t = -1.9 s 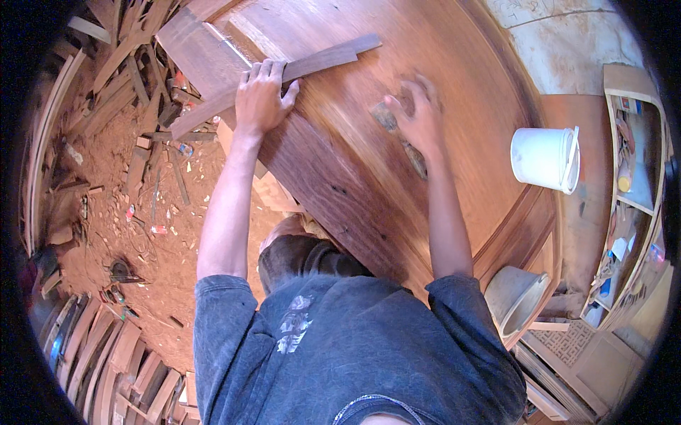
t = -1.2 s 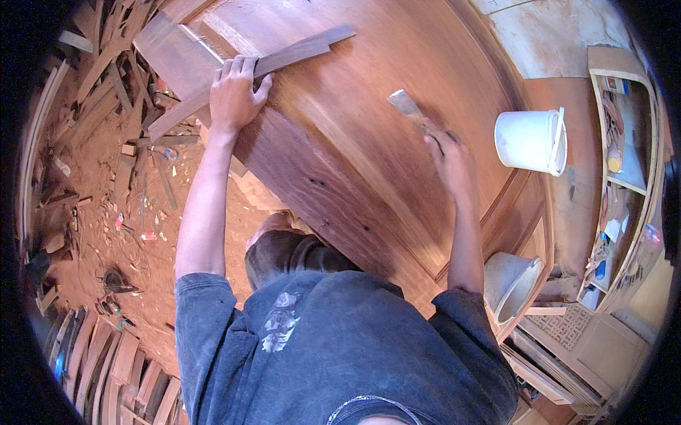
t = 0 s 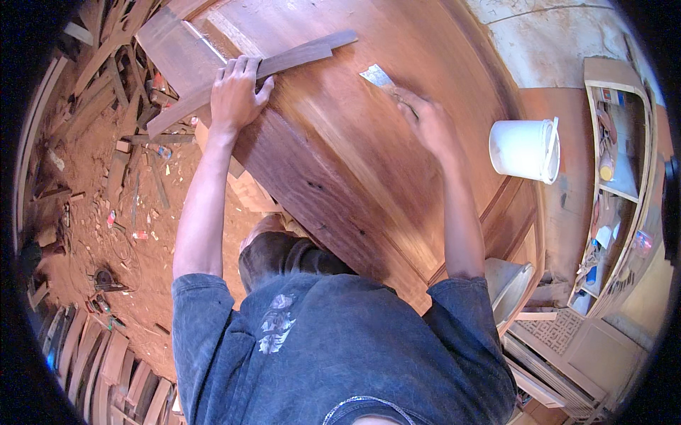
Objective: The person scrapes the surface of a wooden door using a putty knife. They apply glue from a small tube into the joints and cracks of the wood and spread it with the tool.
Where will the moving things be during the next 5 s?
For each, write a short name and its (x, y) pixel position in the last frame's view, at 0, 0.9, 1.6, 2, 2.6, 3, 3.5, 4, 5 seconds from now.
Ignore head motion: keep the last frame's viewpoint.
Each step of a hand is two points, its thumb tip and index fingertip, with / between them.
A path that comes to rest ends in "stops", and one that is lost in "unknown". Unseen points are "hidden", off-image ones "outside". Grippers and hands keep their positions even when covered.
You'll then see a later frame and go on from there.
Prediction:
putty knife: (394, 93) (373, 110) (371, 114) (371, 114) (385, 101) (398, 96) (409, 109) (386, 83) (392, 67)
right hand: (404, 108)/(402, 95) (385, 121)/(393, 114) (365, 53)/(380, 51) (366, 58)/(372, 63) (387, 119)/(384, 99) (406, 103)/(394, 91) (418, 125)/(406, 109) (406, 100)/(392, 86) (408, 79)/(395, 69)

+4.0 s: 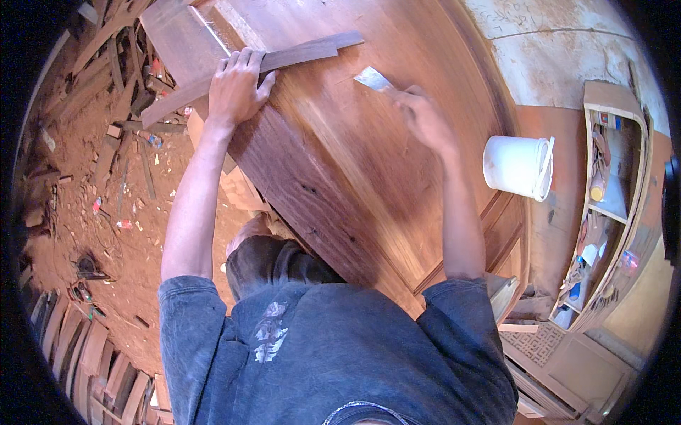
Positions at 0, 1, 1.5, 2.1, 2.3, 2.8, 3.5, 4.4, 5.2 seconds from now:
putty knife: (389, 90) (397, 74) (390, 71) (401, 250) (396, 250) (394, 257) (397, 271) stops
pair of thin wooden strips: (249, 68) (237, 72) (238, 70) (257, 68) (259, 57) (162, 263) (227, 298) (291, 397) (399, 405)
left hand: (273, 72)/(262, 52) (276, 69)/(264, 51) (276, 70)/(264, 52) (275, 71)/(264, 55) (255, 64)/(246, 41) (160, 245)/(153, 243) (222, 303)/(215, 294) (283, 388)/(283, 379) (401, 388)/(400, 381)
right hand: (408, 109)/(395, 93) (412, 88)/(400, 76) (405, 83)/(396, 73) (396, 265)/(409, 256) (386, 265)/(399, 260) (382, 265)/(400, 258) (319, 326)/(323, 318) (312, 384)/(314, 378) (384, 402)/(383, 399)

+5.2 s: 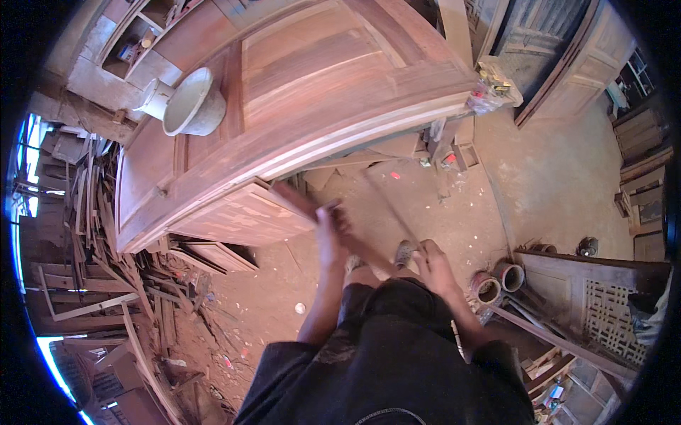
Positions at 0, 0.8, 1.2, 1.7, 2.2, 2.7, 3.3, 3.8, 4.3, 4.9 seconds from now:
pair of thin wooden strips: (340, 232) (373, 142) (440, 73) (420, 32) (409, 29) (356, 21) (356, 21) (356, 21) hidden hidden
left hand: (316, 209)/(336, 204) (366, 141)/(375, 143) (349, 92)/(342, 86) (301, 105)/(297, 105) (244, 143)/(236, 149) (198, 243)/(209, 235) (200, 255)/(213, 243) (198, 239)/(214, 234) (202, 237)/(208, 234) (200, 236)/(207, 233)
right hand: (416, 252)/(419, 249) (402, 195)/(416, 183) (444, 91)/(450, 101) (426, 43)/(443, 44) (418, 37)/(434, 26) (330, 46)/(340, 30) (335, 46)/(356, 24) (338, 39)/(361, 18) (202, 11)/outside (145, 42)/(155, 25)

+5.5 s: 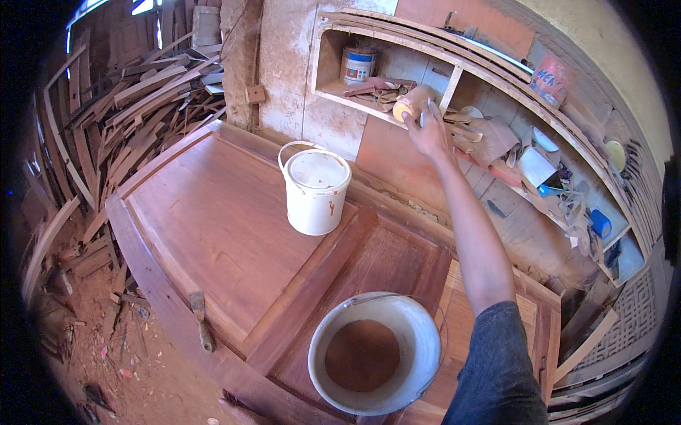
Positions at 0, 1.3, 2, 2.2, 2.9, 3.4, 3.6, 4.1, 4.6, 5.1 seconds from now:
small white glue bottle: (424, 117) outside outside (361, 419) (352, 409) (350, 410) (350, 410) (351, 411) (352, 410) (346, 403)
left hand: (217, 398)/(221, 383) outside outside outside (273, 411)/(253, 402) (275, 410)/(253, 402) unknown
right hand: (406, 114)/(429, 102) outside outside (366, 424)/(366, 418) (354, 411)/(357, 403) (352, 411)/(356, 405) (352, 410)/(356, 405) (352, 411)/(356, 405) (353, 411)/(357, 404) (350, 406)/(353, 399)

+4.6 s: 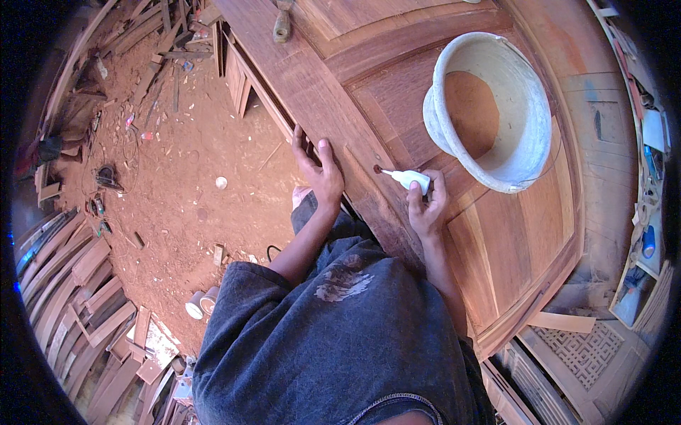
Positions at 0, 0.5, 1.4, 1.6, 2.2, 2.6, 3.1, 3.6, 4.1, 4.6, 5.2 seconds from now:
small white glue bottle: (411, 181) (411, 167) (407, 168) (407, 168) (408, 168) (407, 168) (423, 204) (472, 285) (469, 327) (480, 338) (500, 233)
left hand: (323, 141)/(298, 125) (323, 141)/(299, 126) (323, 141)/(299, 126) (322, 141)/(298, 126) (322, 141)/(299, 125) (322, 140)/(298, 126) (316, 144)/(297, 132) (310, 133)/(292, 121) (287, 129)/(291, 119) (286, 121)/(286, 117) (289, 141)/(291, 135)
right hand: (414, 181)/(420, 176) (415, 171)/(421, 167) (410, 171)/(418, 165) (410, 171)/(417, 165) (412, 170)/(418, 166) (411, 170)/(418, 166) (435, 207)/(427, 198) (479, 292)/(474, 279) (472, 335)/(471, 322) (482, 343)/(480, 332) (498, 234)/(501, 233)

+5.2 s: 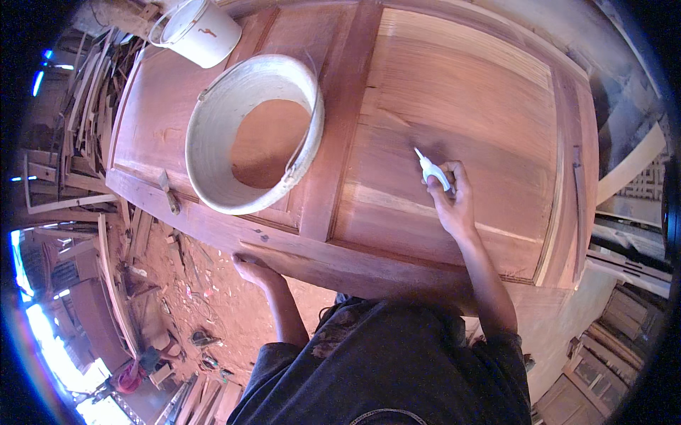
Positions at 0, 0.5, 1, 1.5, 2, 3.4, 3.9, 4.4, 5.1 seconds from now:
small white glue bottle: (433, 173) (404, 143) (406, 143) (404, 143) (405, 143) (408, 143) stops
right hand: (430, 177)/(436, 171) (398, 144)/(409, 140) (401, 143)/(411, 140) (398, 146)/(410, 138) (399, 144)/(410, 138) (402, 144)/(414, 138) (403, 146)/(416, 138) stops

